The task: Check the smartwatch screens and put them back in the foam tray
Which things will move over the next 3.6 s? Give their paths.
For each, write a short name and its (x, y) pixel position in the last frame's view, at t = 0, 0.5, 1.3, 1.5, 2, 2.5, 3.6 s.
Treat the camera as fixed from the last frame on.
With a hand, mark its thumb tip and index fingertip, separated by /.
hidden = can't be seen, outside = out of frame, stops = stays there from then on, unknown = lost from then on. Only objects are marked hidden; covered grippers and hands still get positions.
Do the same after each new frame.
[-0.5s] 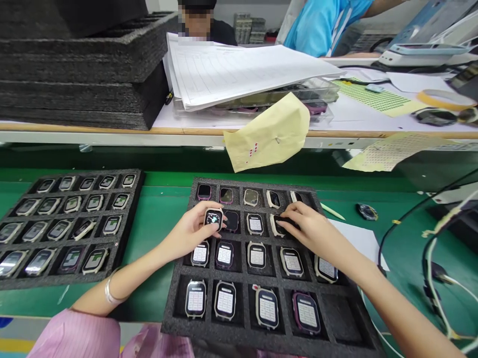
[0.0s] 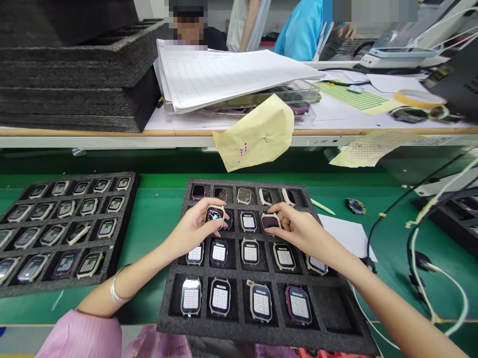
silver smartwatch: (215, 216) (224, 208) (227, 206) (224, 211) (228, 217) (228, 220) (229, 221)
silver smartwatch: (270, 222) (259, 202) (260, 215) (262, 214) (268, 217) (261, 217) (257, 219)
left hand: (225, 218)/(226, 205) (238, 215)/(236, 197) (239, 208)/(235, 195) (237, 214)/(231, 200) (241, 221)/(236, 213) (236, 228)/(236, 216) (236, 228)/(237, 217)
right hand: (264, 225)/(267, 212) (256, 202)/(249, 194) (262, 213)/(249, 195) (271, 218)/(251, 198) (275, 216)/(256, 200) (267, 215)/(252, 201) (263, 218)/(247, 203)

